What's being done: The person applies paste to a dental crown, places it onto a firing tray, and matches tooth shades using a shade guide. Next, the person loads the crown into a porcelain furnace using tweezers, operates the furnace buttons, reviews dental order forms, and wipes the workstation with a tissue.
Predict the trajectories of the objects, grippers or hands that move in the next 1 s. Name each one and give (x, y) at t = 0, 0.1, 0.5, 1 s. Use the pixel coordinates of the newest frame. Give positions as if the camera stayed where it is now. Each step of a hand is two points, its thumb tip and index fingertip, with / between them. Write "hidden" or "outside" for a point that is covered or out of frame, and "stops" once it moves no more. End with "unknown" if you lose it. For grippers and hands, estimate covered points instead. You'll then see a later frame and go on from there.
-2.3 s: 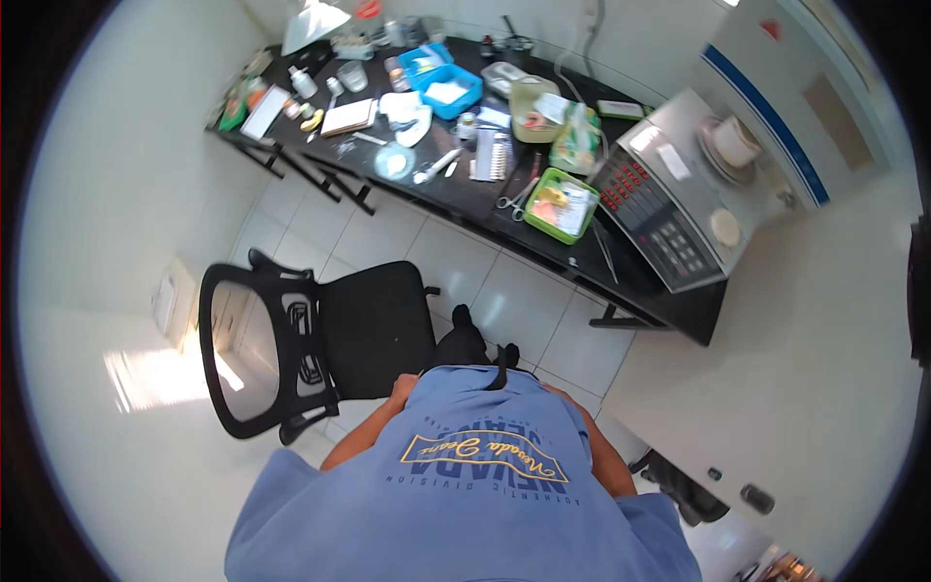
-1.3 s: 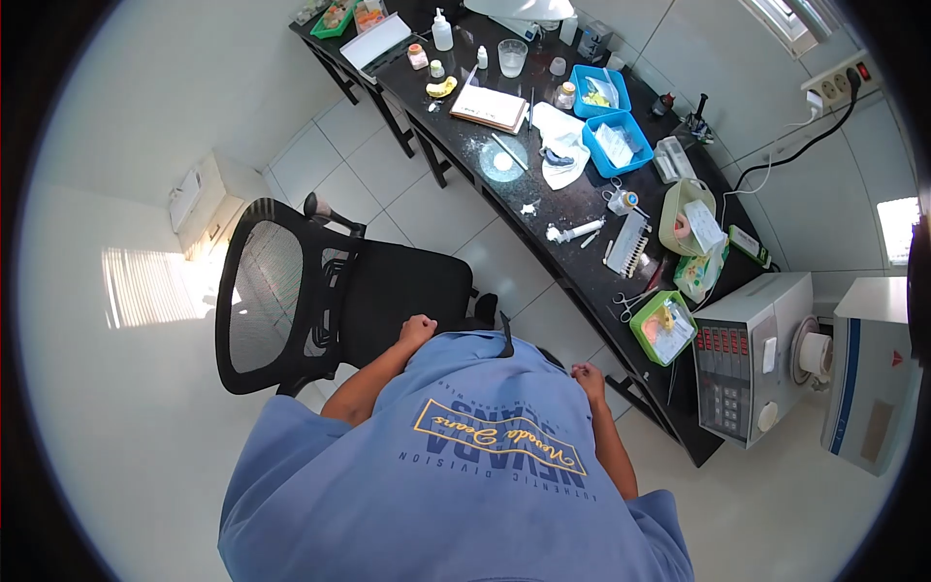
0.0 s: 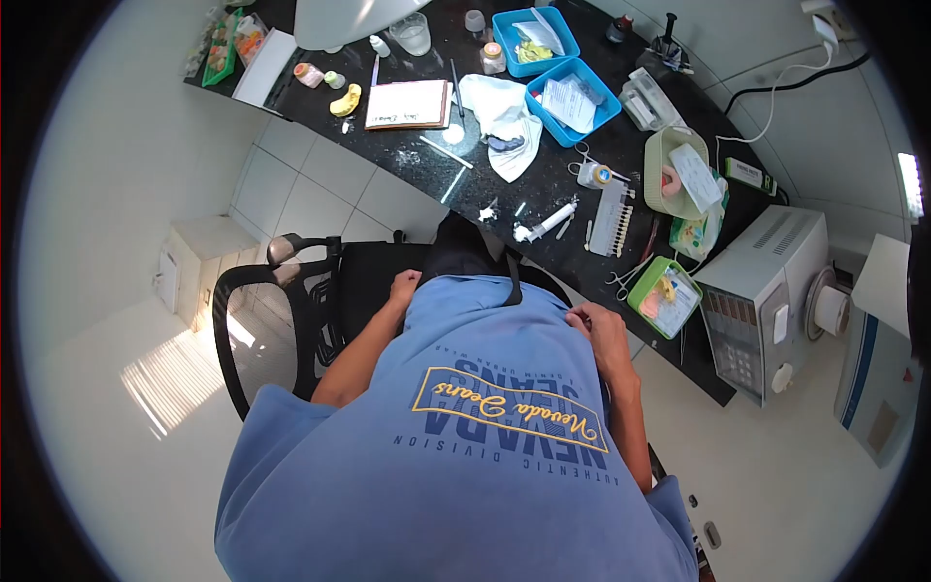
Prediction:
left hand: (423, 274)/(422, 276) (420, 263)/(419, 265) (386, 225)/(384, 232) (372, 215)/(368, 222)
right hand: (574, 316)/(574, 315) (568, 310)/(570, 308) (537, 236)/(540, 252) (546, 221)/(562, 226)

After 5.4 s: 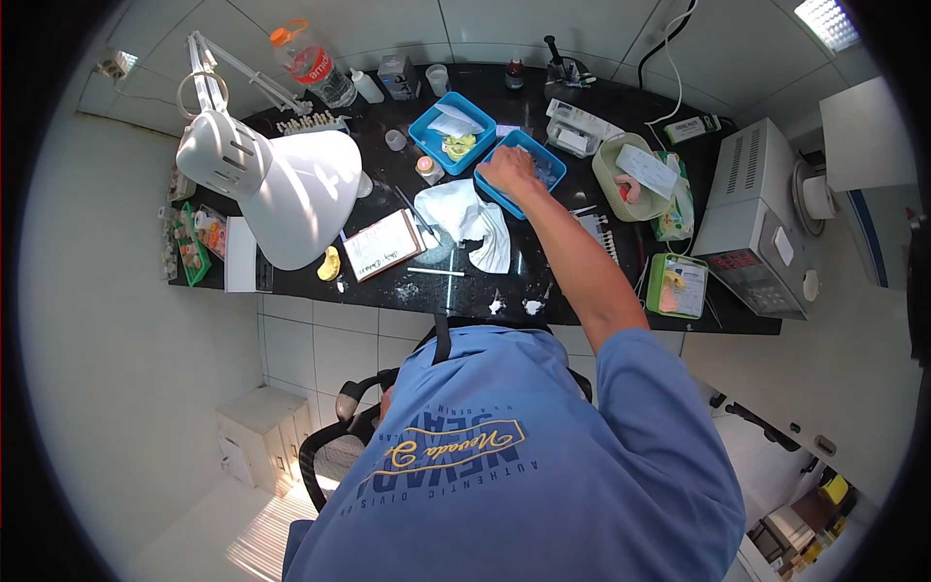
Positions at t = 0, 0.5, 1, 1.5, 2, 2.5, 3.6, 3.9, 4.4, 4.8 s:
white paper dental order form: (455, 121) (455, 121) (447, 118) (451, 190) (500, 212) (473, 234) (493, 265) stops
right hand: (482, 168)/(499, 164) (506, 166)/(517, 170) (467, 137)/(464, 121) (513, 210)/(502, 185) (545, 258)/(542, 227) (559, 267)/(555, 235) (596, 280)/(586, 255) (604, 283)/(597, 257) stops

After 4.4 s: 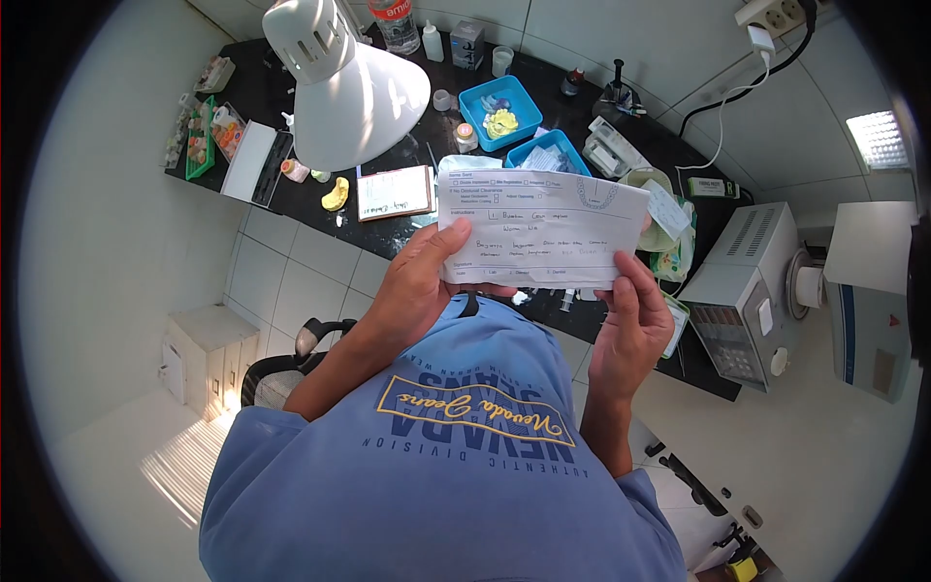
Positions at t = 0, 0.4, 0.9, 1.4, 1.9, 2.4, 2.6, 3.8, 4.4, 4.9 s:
white paper dental order form: (540, 228) (539, 229) (535, 230) (532, 230) (528, 227) (535, 268) (521, 277) (486, 225) (474, 113) (507, 110)
left hand: (463, 215)/(493, 214) (458, 215)/(489, 214) (450, 217)/(484, 214) (449, 216)/(483, 213) (446, 213)/(479, 212) (490, 262)/(504, 240) (496, 285)/(501, 245) (446, 222)/(456, 206) (459, 122)/(460, 118) (514, 170)/(507, 143)
right hand: (622, 279)/(622, 256) (620, 281)/(620, 257) (616, 280)/(615, 256) (613, 281)/(613, 257) (611, 278)/(612, 253) (604, 274)/(610, 269) (601, 274)/(605, 278) outside/(535, 579) (494, 369)/(494, 359) (579, 345)/(582, 341)

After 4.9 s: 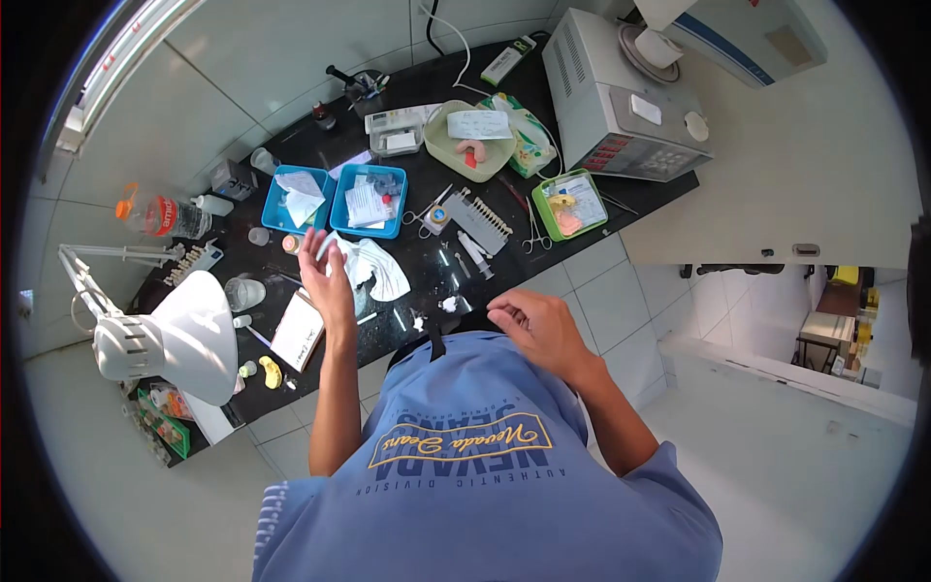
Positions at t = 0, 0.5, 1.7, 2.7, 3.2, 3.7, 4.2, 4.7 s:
green tissue pack: (524, 135) (518, 125) (473, 119) stops
black smartphone: hidden hidden hidden (497, 109) (500, 112) (499, 115) (513, 125) (513, 125)
left hand: (333, 244)/(311, 229) (435, 261)/(431, 244) (427, 274)/(423, 263) (428, 268)/(426, 257) (431, 266)/(429, 255) (430, 268)/(428, 258) (466, 248)/(468, 243) (704, 522)/(671, 517)
right hand: (499, 316)/(501, 309) (530, 141)/(532, 135) (500, 161)/(517, 130) (496, 136)/(520, 106) (498, 138)/(520, 108) (499, 139)/(520, 114) (526, 150)/(535, 130) (511, 243)/(507, 229)

